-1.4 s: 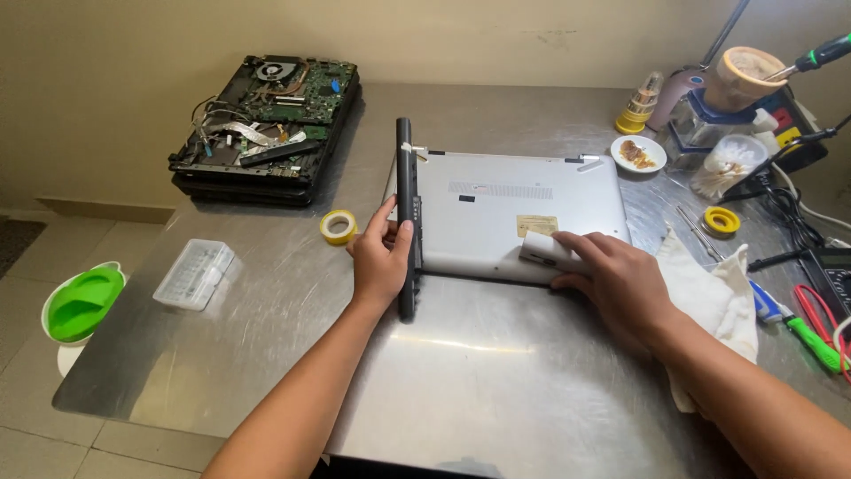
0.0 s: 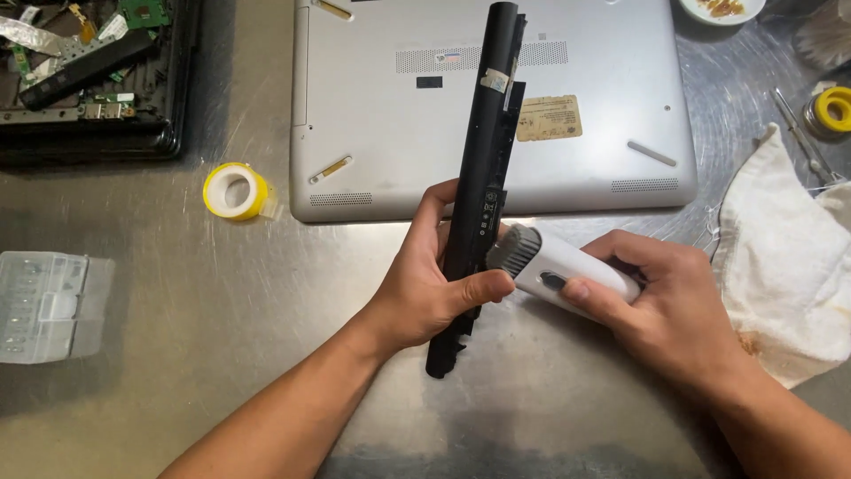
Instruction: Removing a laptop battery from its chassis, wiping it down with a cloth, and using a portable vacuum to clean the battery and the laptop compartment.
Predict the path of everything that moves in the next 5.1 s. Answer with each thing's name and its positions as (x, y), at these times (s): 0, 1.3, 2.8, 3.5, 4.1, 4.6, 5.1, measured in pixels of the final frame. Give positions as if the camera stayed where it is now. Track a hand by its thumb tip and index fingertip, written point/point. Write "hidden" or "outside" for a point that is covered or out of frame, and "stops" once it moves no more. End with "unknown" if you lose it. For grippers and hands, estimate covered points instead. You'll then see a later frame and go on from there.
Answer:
black laptop battery: (476, 190) (502, 256) (532, 335) (516, 316) (507, 279) (503, 282) (496, 286)
white and grey cleaning brush: (565, 273) (656, 332) outside outside outside outside outside
left hand: (506, 288)/(480, 192) (498, 264)/(525, 182) (528, 327)/(582, 264) (517, 306)/(550, 247) (497, 279)/(526, 218) stops
right hand: (567, 282)/(576, 279) (655, 363)/(732, 332) outside/(695, 476) outside outside outside outside

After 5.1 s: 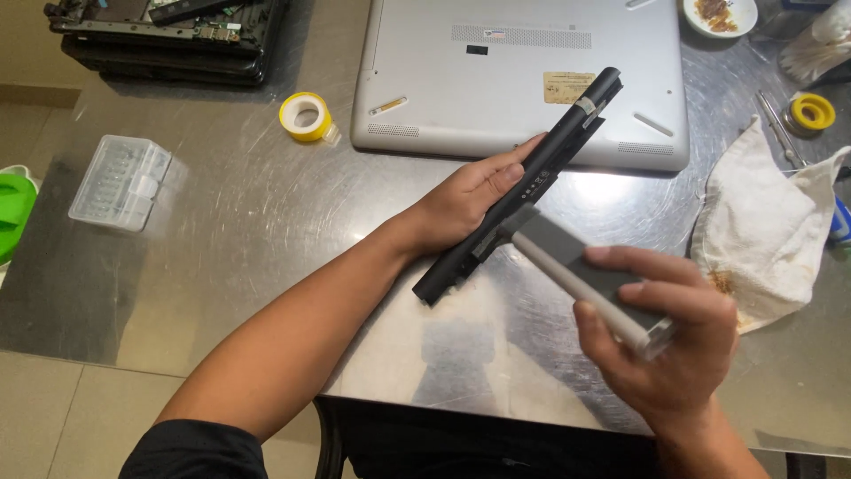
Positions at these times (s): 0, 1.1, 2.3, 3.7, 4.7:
black laptop battery: (520, 188) (521, 188) (521, 200) (524, 224) (518, 221)
white and grey cleaning brush: (585, 279) (688, 160) (735, 181) (617, 266) (617, 266)
left hand: (522, 168)/(547, 137) (522, 167)/(551, 141) (530, 172)/(567, 149) (539, 201)/(572, 173) (531, 193)/(568, 181)
right hand: (563, 328)/(619, 304) (651, 208)/(726, 175) (764, 183)/(802, 159) (664, 162)/(655, 161) (714, 145)/(711, 148)

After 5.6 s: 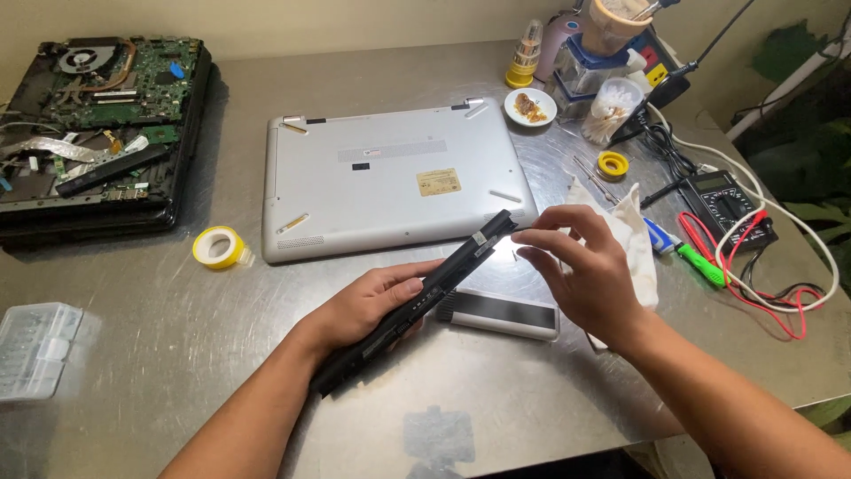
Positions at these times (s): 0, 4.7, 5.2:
right hand: (527, 244)/(516, 234) (529, 250)/(542, 229) (522, 228)/(540, 223)

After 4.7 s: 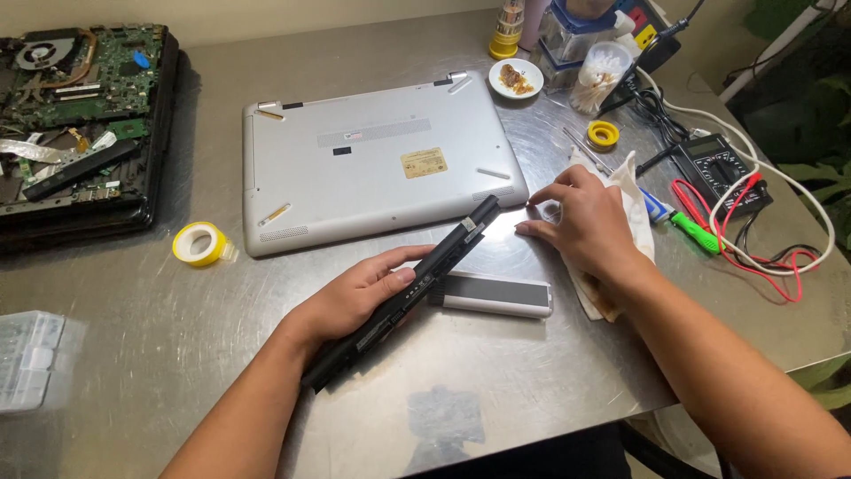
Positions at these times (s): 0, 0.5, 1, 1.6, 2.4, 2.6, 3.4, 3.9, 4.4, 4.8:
black laptop battery: hidden hidden (400, 292) (400, 293) (402, 292) (400, 293) (405, 297) (403, 318) (397, 319) (408, 314)
stained white cloth: (622, 233) (622, 233) (622, 233) (622, 233) (622, 233) (622, 233) (601, 247) (628, 300) stops
right hand: (521, 227)/(534, 205) (513, 205)/(531, 199) (532, 196)/(533, 194) (688, 185)/(638, 201) (525, 226)/(527, 216) (527, 213)/(531, 213) (555, 231)/(555, 202) (473, 262)/(464, 249) (461, 244)/(464, 247) (481, 254)/(472, 229)

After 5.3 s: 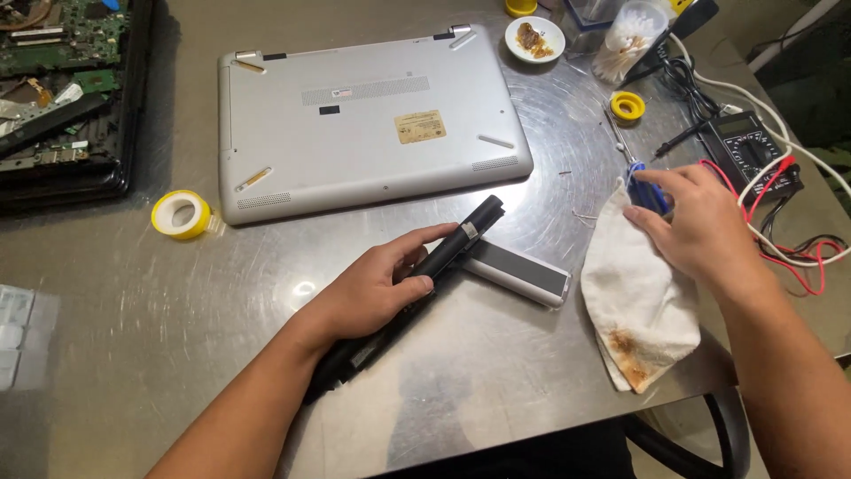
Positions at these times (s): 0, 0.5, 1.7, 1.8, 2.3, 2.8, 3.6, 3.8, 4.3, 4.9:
black laptop battery: (404, 298) (393, 304) (408, 297) (411, 297) (423, 280) (420, 278) (406, 302) (402, 304) (399, 304) (395, 311)
blue-handled screwdriver: (634, 170) (612, 182) stops
left hand: (425, 283)/(460, 226) (426, 260)/(441, 196) (429, 261)/(445, 217) (433, 266)/(444, 216) (438, 277)/(447, 228) (435, 277)/(445, 224) (434, 285)/(450, 234) stops
right hand: (628, 213)/(636, 176) (633, 216)/(643, 169) (466, 222)/(469, 203) (466, 221)/(468, 206) (466, 222)/(460, 218) (468, 218)/(455, 219) (460, 231)/(455, 227) (461, 233)/(462, 226) (463, 236)/(460, 224) (481, 223)/(482, 221)

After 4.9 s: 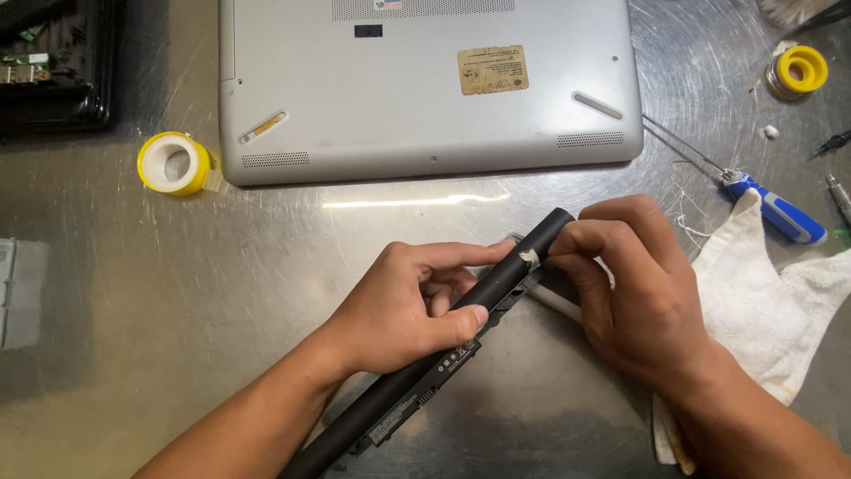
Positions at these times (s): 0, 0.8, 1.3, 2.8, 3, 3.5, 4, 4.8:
black laptop battery: (429, 349) (428, 352) (424, 348) (395, 314) (398, 307) (359, 281) (330, 260) (318, 269)
white and grey cleaning brush: (558, 293) (558, 293) (558, 293) (549, 325) (515, 359) (454, 394) outside (474, 367)
left hand: (477, 315)/(511, 251) (478, 322)/(517, 259) (471, 293)/(501, 259) (422, 229)/(449, 163) (407, 223)/(443, 162) (348, 193)/(405, 140) (308, 178)/(330, 91) (310, 189)/(331, 106)
right hand: (561, 245)/(564, 243) (592, 217)/(591, 229) (653, 185)/(654, 196) (546, 369)/(529, 339) (550, 380)/(497, 351) (458, 422)/(468, 371) outside (529, 414)/(515, 396)

